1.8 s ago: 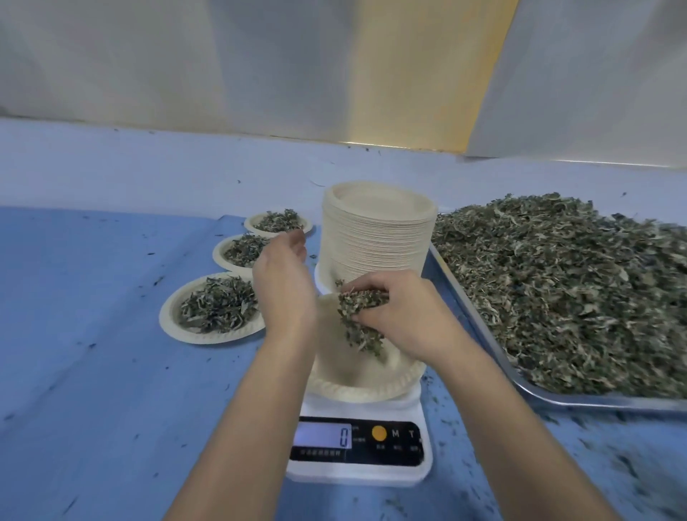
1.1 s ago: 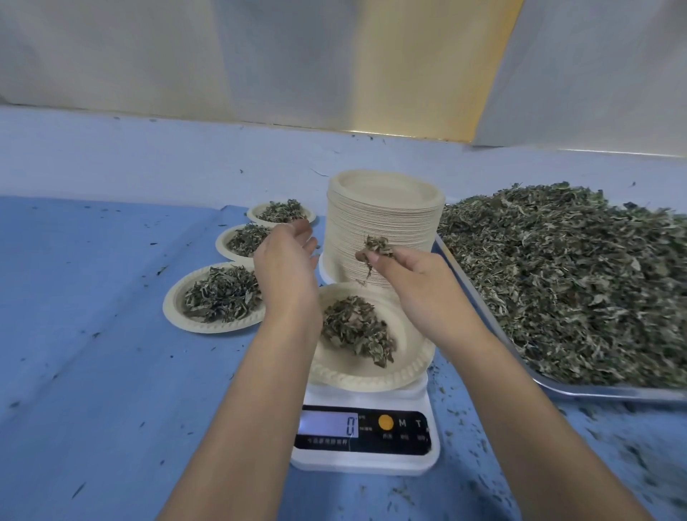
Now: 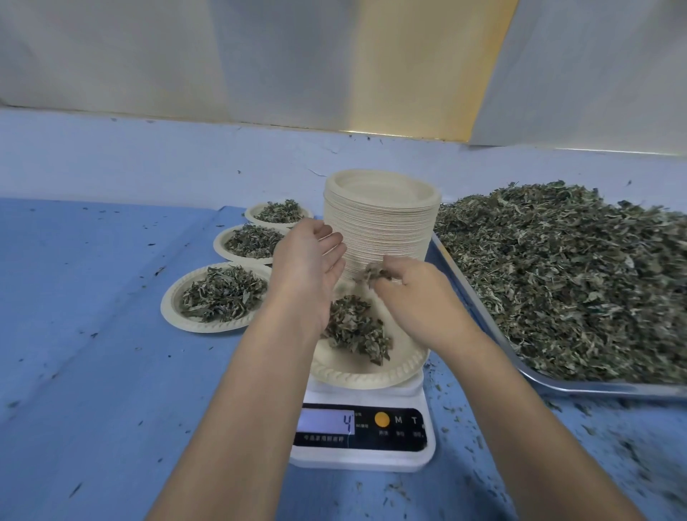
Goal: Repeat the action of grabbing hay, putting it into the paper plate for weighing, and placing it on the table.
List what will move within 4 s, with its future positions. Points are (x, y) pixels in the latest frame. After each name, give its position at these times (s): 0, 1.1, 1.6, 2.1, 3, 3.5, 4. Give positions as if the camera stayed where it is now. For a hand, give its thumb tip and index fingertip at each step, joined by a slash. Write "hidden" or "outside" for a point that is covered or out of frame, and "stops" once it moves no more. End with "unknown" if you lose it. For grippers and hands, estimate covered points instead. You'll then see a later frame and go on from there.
handful of dried hay: hidden hidden hidden hidden hidden (511, 311) (477, 258)
left hand: (322, 225)/(338, 228) (431, 239)/(458, 237) (460, 255)/(486, 253) (466, 260)/(495, 258) (463, 264)/(489, 259) (464, 276)/(479, 277) (436, 243)/(457, 251)
right hand: (373, 274)/(367, 281) (508, 285)/(490, 273) (509, 302)/(480, 292) (521, 321)/(491, 330) (505, 326)/(486, 325) (511, 302)/(503, 296) (479, 256)/(485, 239)

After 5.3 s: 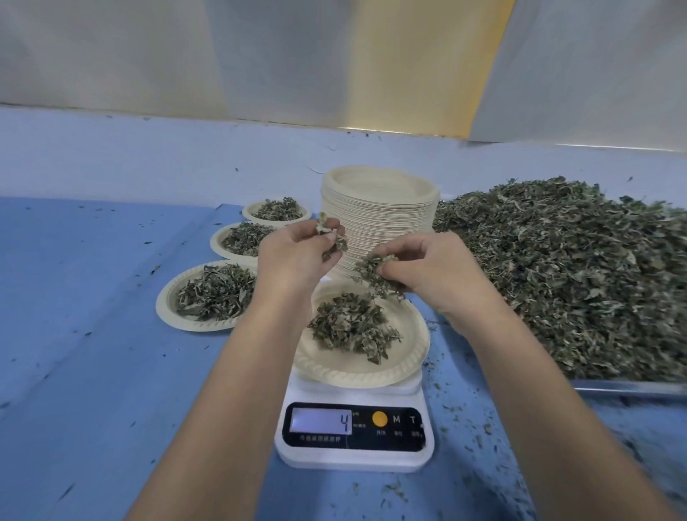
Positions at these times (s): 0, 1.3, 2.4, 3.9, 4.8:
handful of dried hay: (374, 273) (358, 258) (348, 264) hidden hidden
left hand: (333, 238)/(338, 225) (347, 254)/(357, 235) (357, 255)/(365, 242) (438, 240)/(466, 245) (495, 266)/(525, 270)
right hand: (375, 268)/(367, 255) (370, 241)/(363, 244) (360, 257)/(357, 229) (473, 266)/(465, 275) (521, 308)/(503, 290)

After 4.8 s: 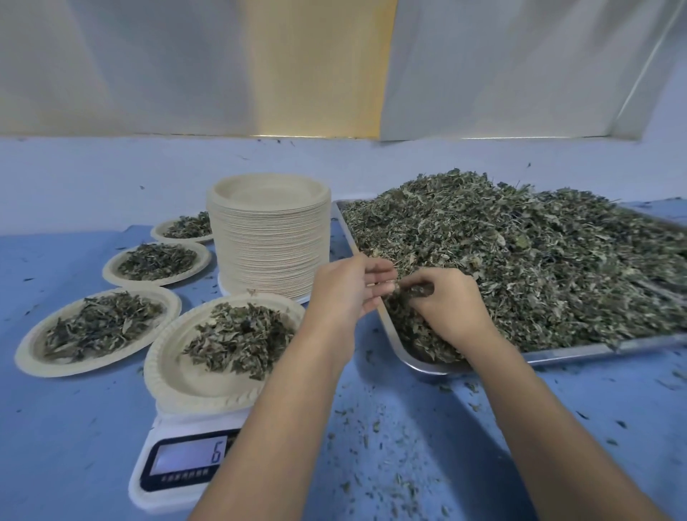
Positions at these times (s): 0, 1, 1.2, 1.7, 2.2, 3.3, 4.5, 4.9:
handful of dried hay: hidden (417, 282) (389, 259) (252, 257) (223, 275) (175, 281) (175, 287) (183, 284)
left hand: (372, 263)/(397, 263) (364, 271)/(380, 272) (358, 257)/(381, 259) (221, 233)/(265, 223) (223, 252)/(239, 249) (173, 247)/(184, 242) (171, 261)/(176, 252) (172, 259)/(189, 251)
right hand: (418, 299)/(401, 284) (415, 263)/(414, 254) (395, 232)/(392, 222) (240, 236)/(234, 214) (215, 254)/(202, 235) (234, 254)/(232, 243) (218, 275)/(225, 280) (235, 243)/(236, 236)

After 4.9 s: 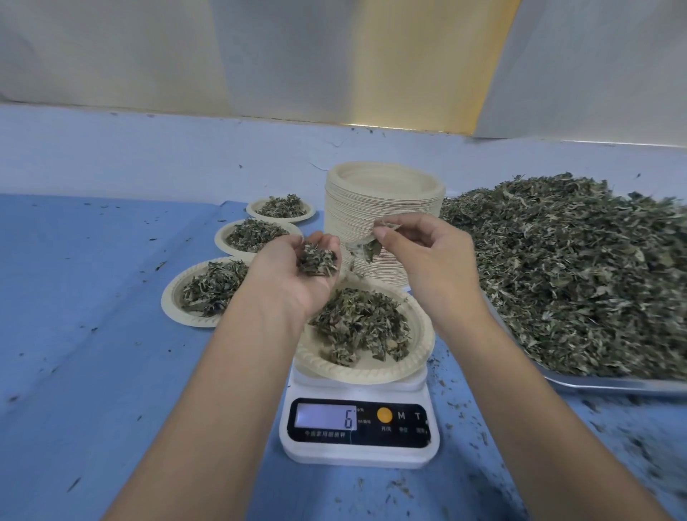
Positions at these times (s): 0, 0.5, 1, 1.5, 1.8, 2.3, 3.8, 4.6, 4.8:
paper plate: (364, 330) (364, 330) (364, 330) (364, 330) (364, 330) (364, 330) (342, 314) (202, 336) (189, 335)
handful of dried hay: (317, 260) (316, 260) (319, 259) (493, 268) hidden hidden hidden hidden hidden
left hand: (308, 235)/(328, 230) (305, 233)/(322, 229) (311, 233)/(329, 227) (475, 238)/(493, 233) (523, 238)/(551, 258) (530, 235)/(549, 243) (290, 286)/(295, 263) (189, 246)/(210, 252) (174, 235)/(196, 253)
right hand: (374, 228)/(379, 221) (363, 254)/(365, 256) (371, 250)/(363, 251) (510, 240)/(496, 238) (570, 270)/(544, 255) (537, 273)/(540, 237) (402, 275)/(400, 256) (275, 290)/(264, 285) (265, 285)/(258, 278)

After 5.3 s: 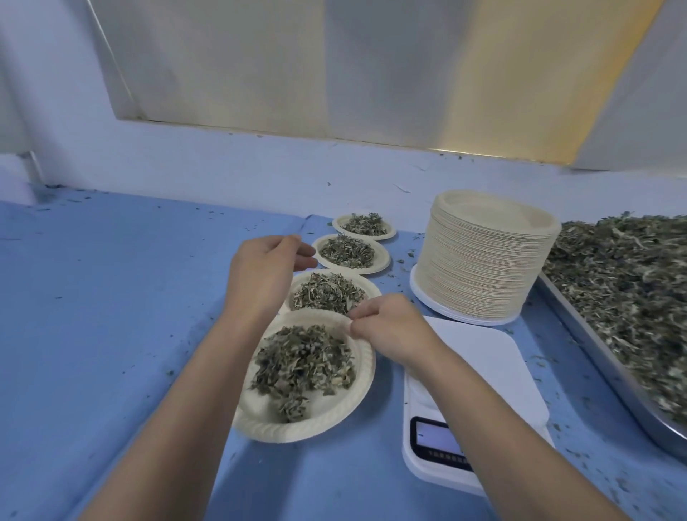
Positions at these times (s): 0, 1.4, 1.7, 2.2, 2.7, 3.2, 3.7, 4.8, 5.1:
paper plate: (302, 374) (275, 399) stops
paper plate: (497, 213) (497, 213) (497, 213) (497, 213) (499, 209) (499, 200) (486, 206) (471, 349) (472, 356)
left hand: (291, 233)/(315, 249) (319, 242)/(344, 255) (377, 230)/(404, 237) (404, 229)/(434, 234) (414, 236)/(445, 239) (418, 238)/(444, 241) (421, 235)/(434, 243) (396, 296)/(386, 315) (396, 299)/(392, 321)
right hand: (348, 325)/(343, 322) (338, 330)/(351, 334) (436, 241)/(433, 239) (485, 214)/(472, 215) (491, 218)/(476, 222) (506, 213)/(485, 192) (456, 269)/(451, 243) (523, 313)/(525, 329) (523, 321)/(529, 340)

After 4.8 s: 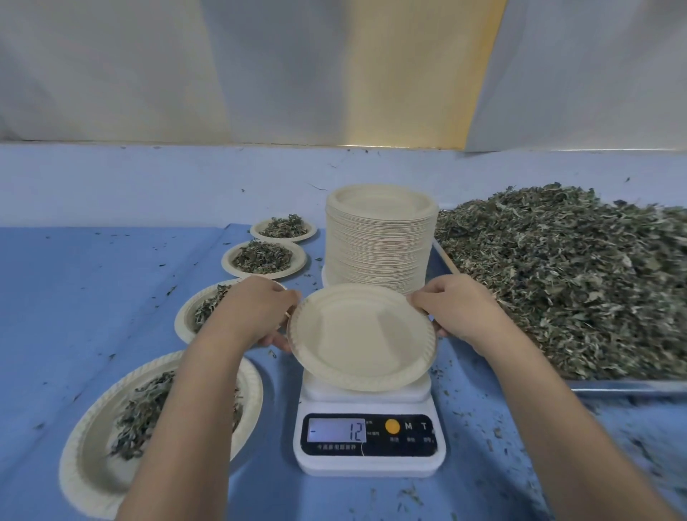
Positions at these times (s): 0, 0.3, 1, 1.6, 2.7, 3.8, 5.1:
left hand: (292, 296)/(287, 316) (293, 299)/(289, 322) (293, 263)/(295, 279) (457, 258)/(479, 273) (481, 257)/(503, 273) (474, 258)/(495, 272) (471, 271)/(492, 284)
right hand: (411, 293)/(417, 307) (413, 300)/(423, 316) (430, 288)/(439, 303) (526, 326)/(542, 348) (531, 334)/(510, 346) (500, 304)/(530, 299) (503, 324)/(506, 315)

